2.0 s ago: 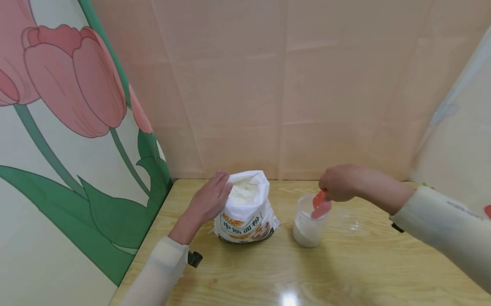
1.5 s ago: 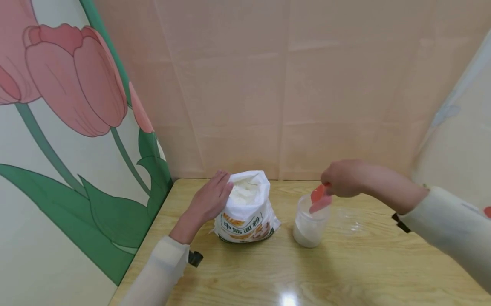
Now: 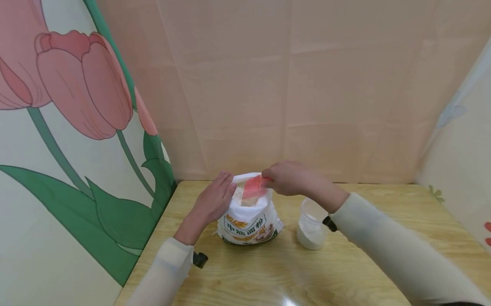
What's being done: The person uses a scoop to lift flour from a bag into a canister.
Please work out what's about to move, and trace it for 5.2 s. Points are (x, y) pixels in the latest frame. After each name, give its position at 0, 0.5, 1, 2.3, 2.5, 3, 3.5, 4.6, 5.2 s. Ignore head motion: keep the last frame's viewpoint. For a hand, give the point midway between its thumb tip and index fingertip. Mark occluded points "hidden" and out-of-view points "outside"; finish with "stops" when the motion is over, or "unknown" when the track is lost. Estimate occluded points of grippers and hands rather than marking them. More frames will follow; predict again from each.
pink plastic scoop: (256, 185) (245, 189) (241, 188) (242, 189) (246, 188) (251, 186) (254, 188) (275, 185) (296, 185)
right hand: (276, 187) (262, 191) (253, 191) (259, 191) (262, 189) (271, 189) (273, 191) (296, 191) (317, 193)

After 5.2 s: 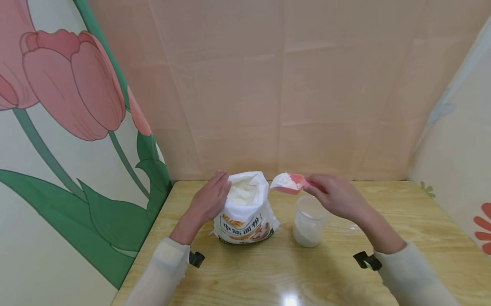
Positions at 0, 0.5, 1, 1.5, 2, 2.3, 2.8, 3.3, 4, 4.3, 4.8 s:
pink plastic scoop: (292, 183) (313, 188) (325, 199) (329, 205) (330, 205) (327, 205) (324, 203) (320, 204) (300, 191) (279, 182) (257, 184)
right hand: (313, 189) (334, 195) (347, 204) (350, 208) (351, 208) (349, 206) (342, 202) (338, 202) (320, 189) (303, 181) (276, 180)

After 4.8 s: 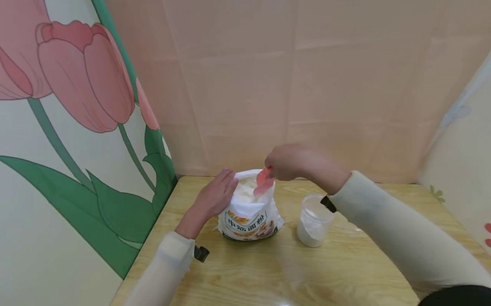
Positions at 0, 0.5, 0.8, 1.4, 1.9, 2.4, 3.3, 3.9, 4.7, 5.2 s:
pink plastic scoop: (264, 181) (264, 188) (259, 191) (250, 195) (251, 189) (254, 184) (268, 179) (292, 181) (321, 190) (330, 200)
right hand: (283, 177) (276, 175) (269, 179) (268, 191) (268, 189) (274, 188) (288, 185) (312, 186) (344, 195) (352, 204)

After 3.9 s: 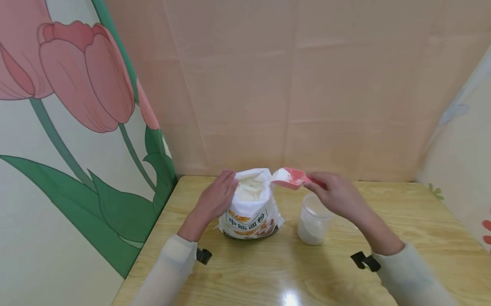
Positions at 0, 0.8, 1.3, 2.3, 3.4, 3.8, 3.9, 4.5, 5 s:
pink plastic scoop: (292, 178) (321, 186) (330, 196) (327, 197) (282, 168) (263, 175) (261, 177) (249, 182) (243, 184)
right hand: (312, 183) (343, 191) (351, 200) (347, 197) (304, 168) (285, 175) (282, 177) (266, 181) (254, 192)

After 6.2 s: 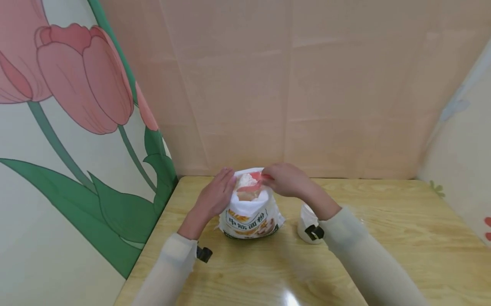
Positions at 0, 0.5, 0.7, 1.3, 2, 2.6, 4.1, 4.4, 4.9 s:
pink plastic scoop: (251, 182) (253, 180) (254, 181) (257, 180) (279, 178) (300, 182) (328, 198) stops
right hand: (270, 182) (273, 184) (274, 184) (278, 183) (300, 184) (322, 188) (350, 201) (349, 199) (346, 194)

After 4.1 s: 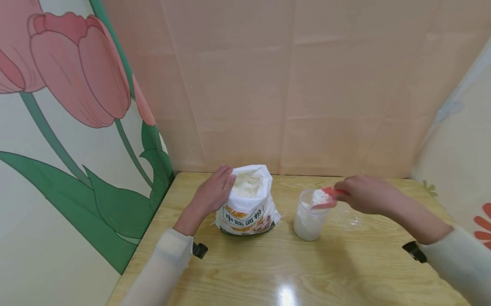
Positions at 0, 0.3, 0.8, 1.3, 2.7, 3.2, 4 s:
pink plastic scoop: (326, 198) (326, 199) (326, 196) (317, 180) (255, 181) (251, 185) (251, 185)
right hand: (347, 201) (346, 199) (344, 194) (337, 179) (270, 172) (262, 177) (262, 178)

